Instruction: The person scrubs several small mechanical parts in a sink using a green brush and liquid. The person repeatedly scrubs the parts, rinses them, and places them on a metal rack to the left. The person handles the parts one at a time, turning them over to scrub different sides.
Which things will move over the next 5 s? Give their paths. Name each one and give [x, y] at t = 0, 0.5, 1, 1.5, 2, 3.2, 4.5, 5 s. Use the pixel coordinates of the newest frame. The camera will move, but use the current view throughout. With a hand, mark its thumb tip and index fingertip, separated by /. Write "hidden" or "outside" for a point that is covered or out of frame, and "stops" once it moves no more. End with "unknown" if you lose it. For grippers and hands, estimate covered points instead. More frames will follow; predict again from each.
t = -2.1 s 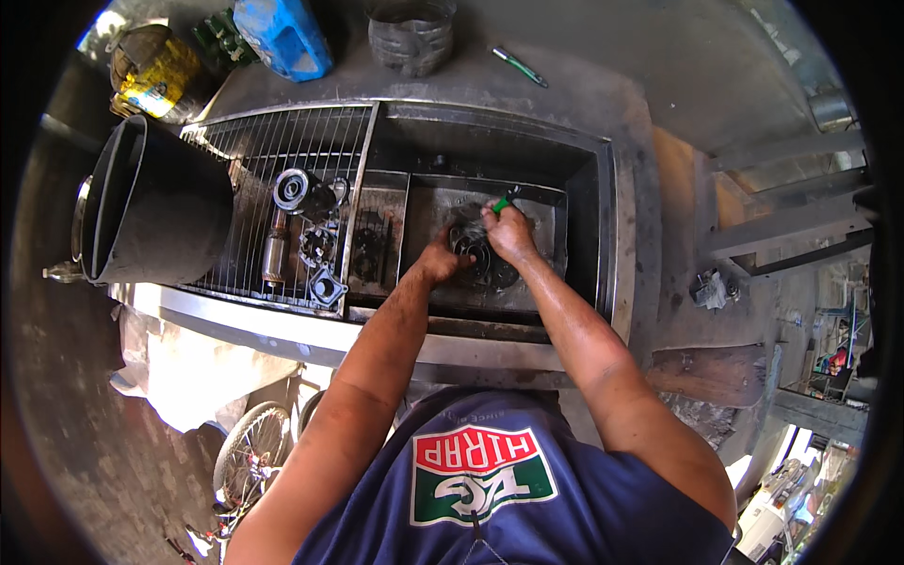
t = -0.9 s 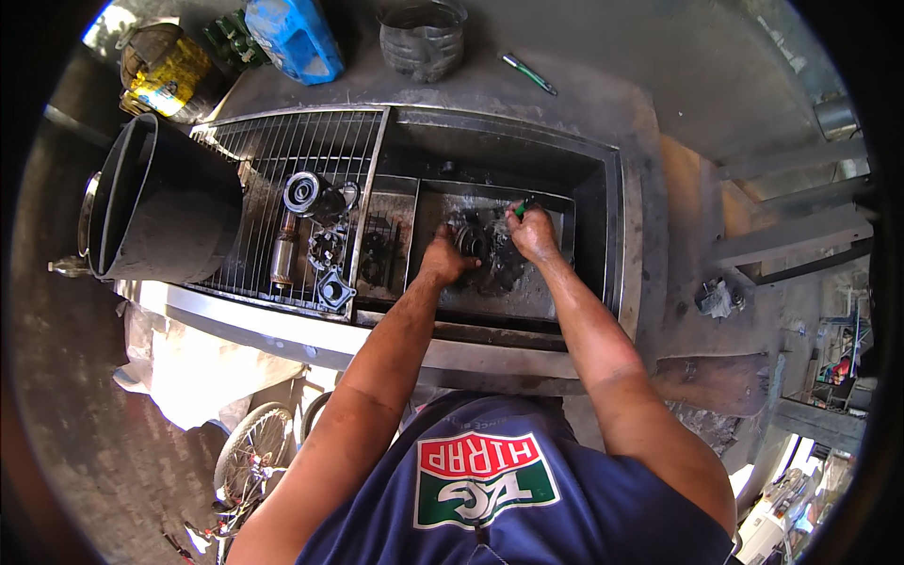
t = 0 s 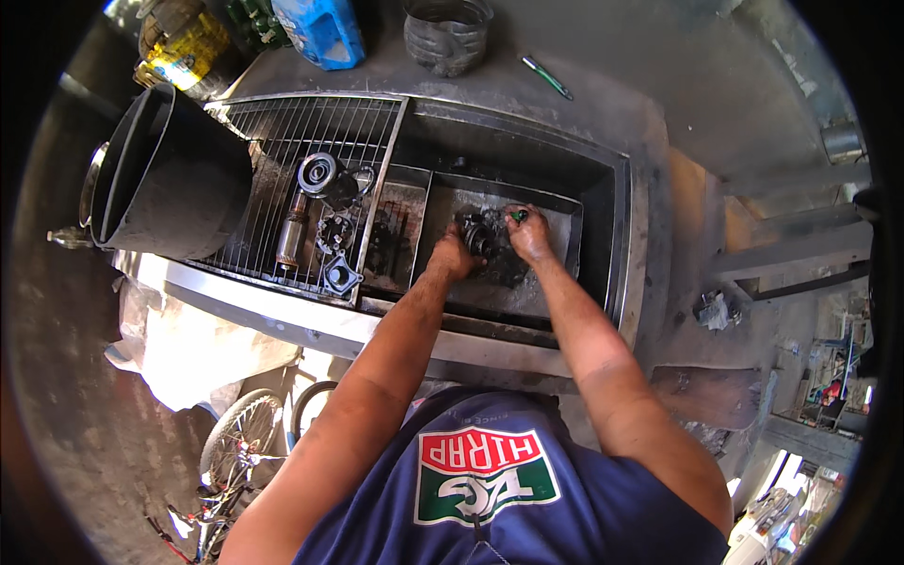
green-handled brush: [517, 216] [494, 262] [522, 236] [493, 244] [499, 246] [524, 214] [499, 217] [519, 198]
round metal housing: [476, 234] [474, 239] [474, 238] [472, 239] [473, 237] [476, 252] [485, 265] [481, 251]
left hand: [481, 265]/[453, 230] [478, 265]/[453, 235] [483, 266]/[455, 234] [480, 261]/[452, 235] [484, 262]/[452, 230] [479, 260]/[446, 232] [483, 257]/[471, 232] [486, 254]/[481, 237]
right hand: [504, 213]/[509, 209] [486, 260]/[480, 254] [516, 244]/[516, 238] [490, 246]/[487, 240] [498, 249]/[491, 238] [506, 222]/[515, 230] [486, 225]/[489, 224] [506, 198]/[509, 200]

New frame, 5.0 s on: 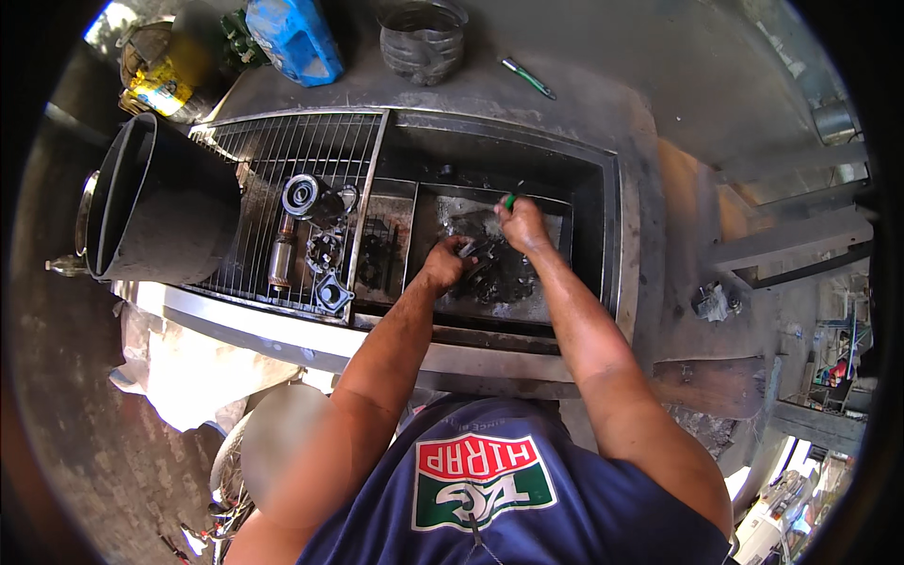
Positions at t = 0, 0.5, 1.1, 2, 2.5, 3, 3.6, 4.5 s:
green-handled brush: [507, 203] [514, 217] [518, 219] [504, 253] [498, 264] [522, 243] [494, 258] [495, 270]
left hand: [478, 261]/[473, 244] [474, 256]/[457, 233] [471, 276]/[443, 229] [478, 277]/[449, 226] [481, 281]/[450, 239] [475, 271]/[442, 237] [477, 276]/[453, 244] [474, 278]/[450, 248]
right hand: [494, 204]/[497, 206] [500, 224]/[504, 229] [499, 226]/[501, 224] [495, 263]/[491, 258] [495, 267]/[492, 258] [514, 247]/[514, 243] [488, 259]/[487, 253] [501, 280]/[476, 270]

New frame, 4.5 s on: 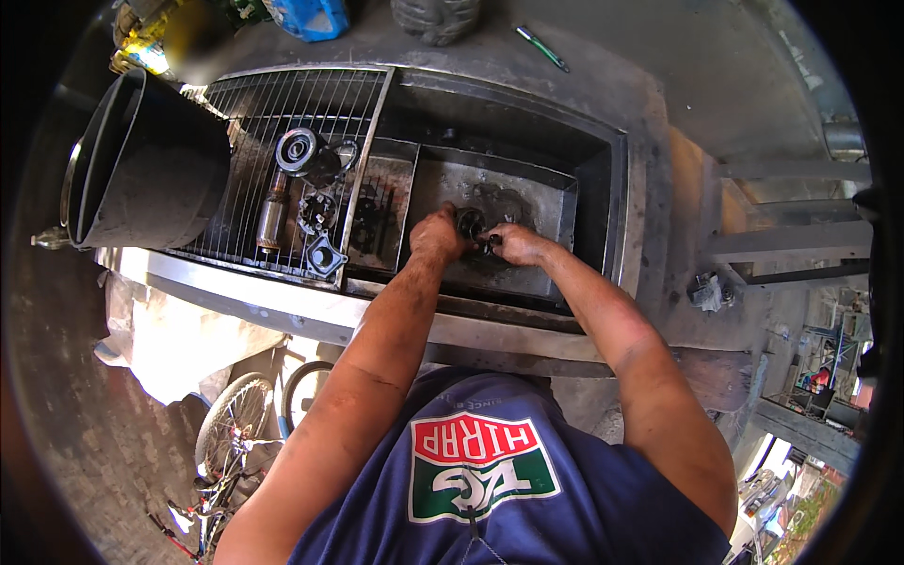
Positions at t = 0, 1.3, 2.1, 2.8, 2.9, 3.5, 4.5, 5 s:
green-handled brush: [493, 240] [518, 212] [496, 196] [517, 194] [504, 196] [517, 208] [513, 181] [495, 199]
left hand: [471, 246]/[448, 215] [475, 240]/[454, 213] [467, 237]/[455, 212] [471, 246]/[453, 215] [471, 245]/[454, 212] [475, 231]/[450, 196] [473, 255]/[457, 217] [471, 261]/[454, 214]
right hand: [499, 251]/[473, 239] [507, 216]/[511, 215] [484, 202]/[491, 211] [496, 207]/[500, 211] [489, 210]/[494, 214] [509, 199]/[512, 199] [492, 187]/[497, 190] [484, 197]/[493, 209]

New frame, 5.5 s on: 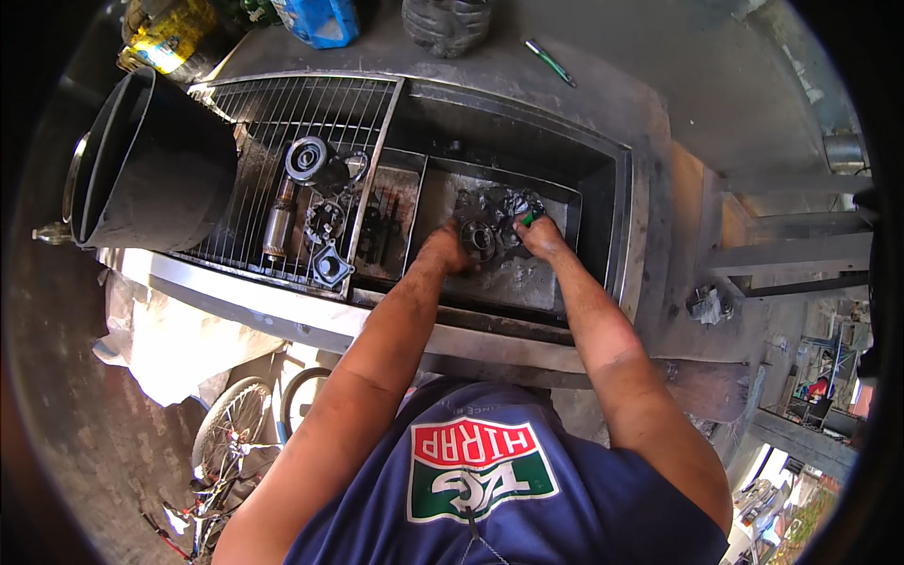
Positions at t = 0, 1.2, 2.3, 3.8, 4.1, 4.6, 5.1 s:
green-handled brush: [527, 219] [509, 218] [500, 211] [539, 230] [550, 254] stops
round metal housing: [479, 240] [474, 243] [468, 240] [485, 215] [462, 214] [297, 224] [253, 213]
left hand: [473, 267]/[453, 222] [482, 256]/[454, 225] [474, 262]/[456, 246] [479, 241]/[489, 205] [448, 243]/[471, 213] [305, 252]/[307, 208] [276, 225]/[253, 189]
right hand: [514, 218]/[518, 219] [496, 218]/[502, 229] [483, 223]/[488, 223] [539, 243]/[559, 216] [574, 266]/[579, 260] [624, 326]/[625, 333] [619, 391]/[632, 381]

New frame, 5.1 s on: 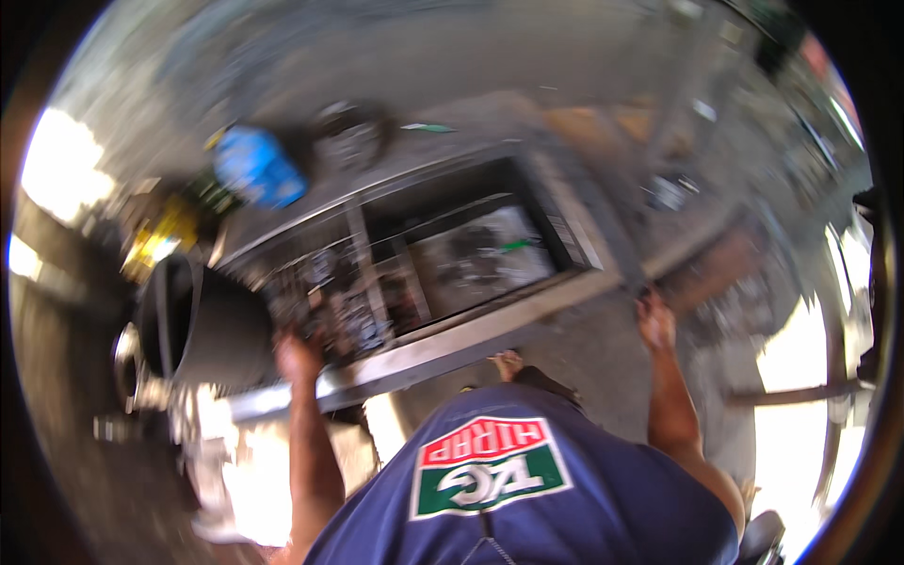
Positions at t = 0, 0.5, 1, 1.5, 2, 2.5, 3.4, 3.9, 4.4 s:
green-handled brush: [514, 244] [514, 244] [514, 244] [514, 244] [504, 252] [489, 248] [466, 244] [477, 224] [466, 240]
gray metal mounting bracket: [667, 192] [667, 192] [663, 194] [609, 165] [456, 253] [452, 267] [458, 271] [467, 275] [465, 277]
left hand: [319, 333]/[290, 315] [296, 332]/[274, 320] [445, 257]/[435, 253] [526, 239]/[493, 210] [451, 264]/[429, 260] [459, 283]/[429, 279] [472, 281]/[452, 280] stops
right hand: [643, 299]/[648, 285] [677, 274]/[684, 269] [642, 201]/[643, 206] [602, 215]/[601, 213] [501, 257]/[501, 248] [481, 260]/[492, 267] [462, 251]/[460, 251] stops

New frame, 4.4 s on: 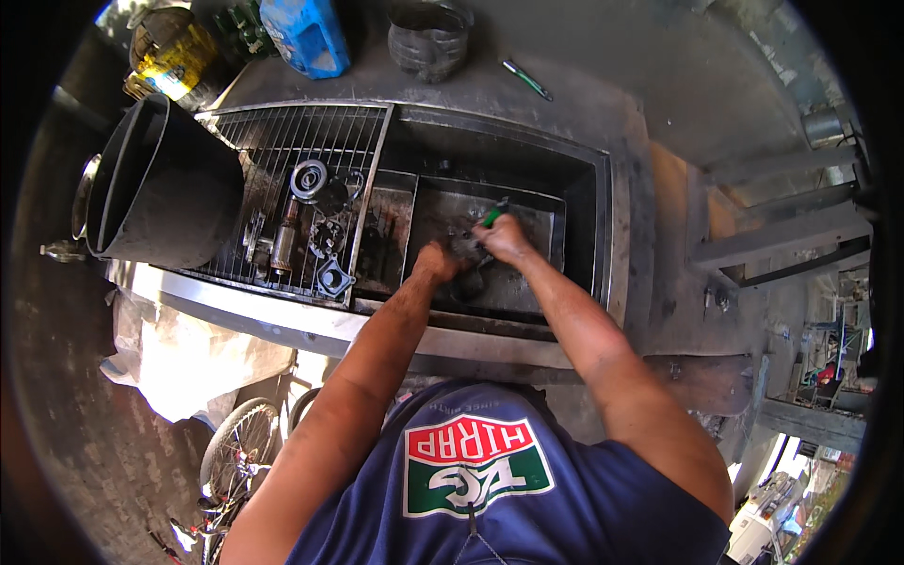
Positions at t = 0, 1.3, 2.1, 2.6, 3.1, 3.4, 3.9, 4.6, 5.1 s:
green-handled brush: [492, 216] [507, 202] [519, 225] [483, 227] [512, 223] [500, 228] [507, 236] [499, 221] [486, 245]
gray metal mounting bracket: [468, 264] [475, 258] [477, 250] [477, 263] [476, 254] [470, 240] [465, 254] [481, 269] [480, 277]
left hand: [469, 267]/[453, 242] [469, 268]/[450, 241] [480, 266]/[436, 228] [482, 280]/[455, 237] [479, 263]/[438, 229] [472, 261]/[426, 229] [467, 257]/[444, 251] [467, 285]/[458, 241] [469, 289]/[464, 250]
right hand: [479, 225]/[484, 229] [484, 212]/[493, 222] [492, 231]/[499, 232] [480, 230]/[482, 227] [499, 219]/[502, 217] [491, 229]/[494, 230] [496, 247]/[497, 245] [483, 236]/[487, 230] [488, 245]/[486, 241]

